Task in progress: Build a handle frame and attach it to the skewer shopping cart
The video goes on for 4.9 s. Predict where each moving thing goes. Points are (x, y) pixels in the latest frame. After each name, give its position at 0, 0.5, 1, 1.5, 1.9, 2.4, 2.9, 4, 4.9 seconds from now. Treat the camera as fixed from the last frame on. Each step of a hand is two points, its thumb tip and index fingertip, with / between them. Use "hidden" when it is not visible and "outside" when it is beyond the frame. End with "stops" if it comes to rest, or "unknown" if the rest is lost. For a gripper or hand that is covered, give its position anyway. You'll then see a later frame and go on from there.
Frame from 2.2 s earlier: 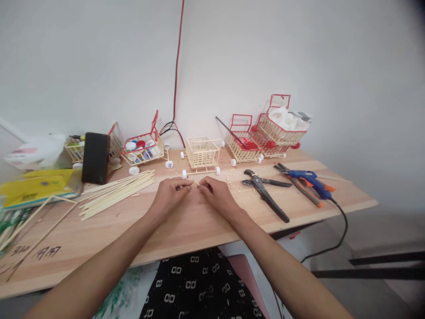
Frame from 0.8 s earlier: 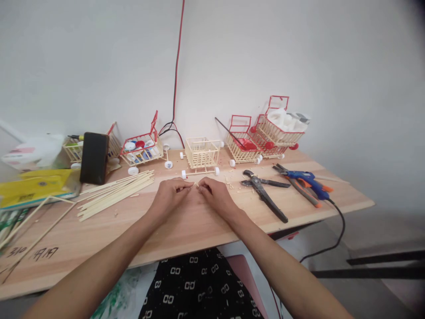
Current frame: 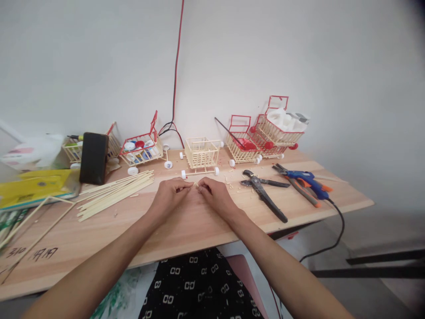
left hand: (190, 188)/(196, 189) (190, 188)/(197, 188) (190, 188)/(197, 189) (190, 188)/(197, 188) (190, 188)/(197, 188) (190, 188)/(198, 188) (190, 188)/(197, 187) (189, 188)/(197, 187) (188, 185)/(189, 179)

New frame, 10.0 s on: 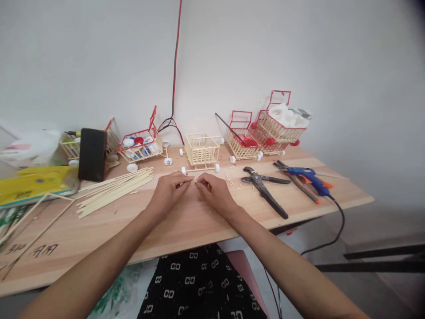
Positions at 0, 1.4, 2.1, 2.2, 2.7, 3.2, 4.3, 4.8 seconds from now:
longer wooden skewer piece: (190, 183) (191, 183) (190, 183) (190, 183) (189, 183) (190, 183) (182, 176) (185, 178)
short wooden skewer piece: (197, 181) (197, 181) (196, 181) (196, 181) (196, 181) (196, 181) (189, 173) (191, 176)
left hand: (189, 183)/(197, 181) (189, 182)/(195, 178) (189, 183)/(193, 179) (189, 183)/(193, 180) (189, 183)/(197, 180) (189, 183)/(197, 181) (182, 176)/(187, 173) (184, 178)/(191, 176)
right hand: (199, 184)/(197, 187) (199, 184)/(197, 187) (199, 184)/(197, 187) (199, 184)/(197, 187) (199, 185)/(197, 187) (199, 184)/(196, 188) (192, 177)/(190, 180) (193, 180)/(192, 183)

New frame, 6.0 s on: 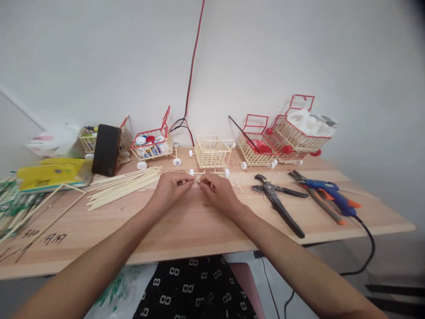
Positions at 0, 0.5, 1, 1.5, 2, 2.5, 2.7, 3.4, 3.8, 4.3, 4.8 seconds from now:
longer wooden skewer piece: (193, 182) (193, 182) (193, 182) (193, 181) (182, 182) (182, 179) (183, 180) (186, 183) (188, 186) stops
short wooden skewer piece: (199, 180) (199, 180) (200, 180) (199, 179) (196, 171) (180, 175) (181, 179) hidden hidden hidden hidden
left hand: (191, 182)/(199, 181) (191, 182)/(200, 181) (192, 182)/(200, 182) (192, 181)/(197, 180) (191, 174)/(190, 171) (185, 167)/(186, 167) (182, 167)/(185, 166) (185, 168)/(188, 166) (191, 171)/(193, 172) (191, 171)/(195, 172) (193, 172)/(196, 173)
right hand: (202, 185)/(199, 187) (202, 185)/(199, 188) (201, 185)/(199, 188) (201, 184)/(198, 184) (203, 181)/(198, 173) (198, 185)/(194, 186) (195, 186)/(192, 187) (196, 185)/(189, 180) (194, 187)/(186, 185) (190, 190)/(189, 193) (192, 189)/(189, 190)

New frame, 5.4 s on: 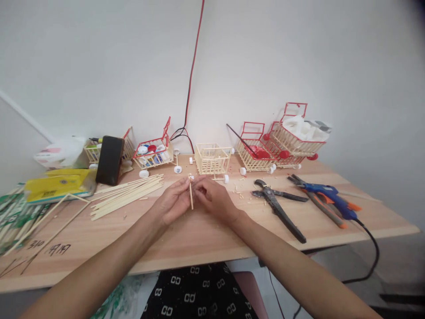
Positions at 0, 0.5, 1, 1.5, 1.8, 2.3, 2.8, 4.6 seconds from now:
blue hot glue gun: (331, 195) (331, 195) (331, 195) (331, 195) (331, 195) (331, 195) (331, 195) (394, 172)
left hand: (196, 180)/(201, 177) (197, 183)/(197, 184) (199, 185)/(197, 188) (198, 184)/(196, 188) (200, 187)/(196, 188) (199, 187)/(195, 187) (200, 188)/(196, 187) (199, 187)/(196, 184)
right hand: (198, 191)/(196, 193) (210, 182)/(209, 184) (212, 177)/(212, 172) (208, 180)/(208, 179) (206, 181)/(207, 182) (205, 182)/(205, 183) (203, 184)/(203, 182) (361, 179)/(370, 183)

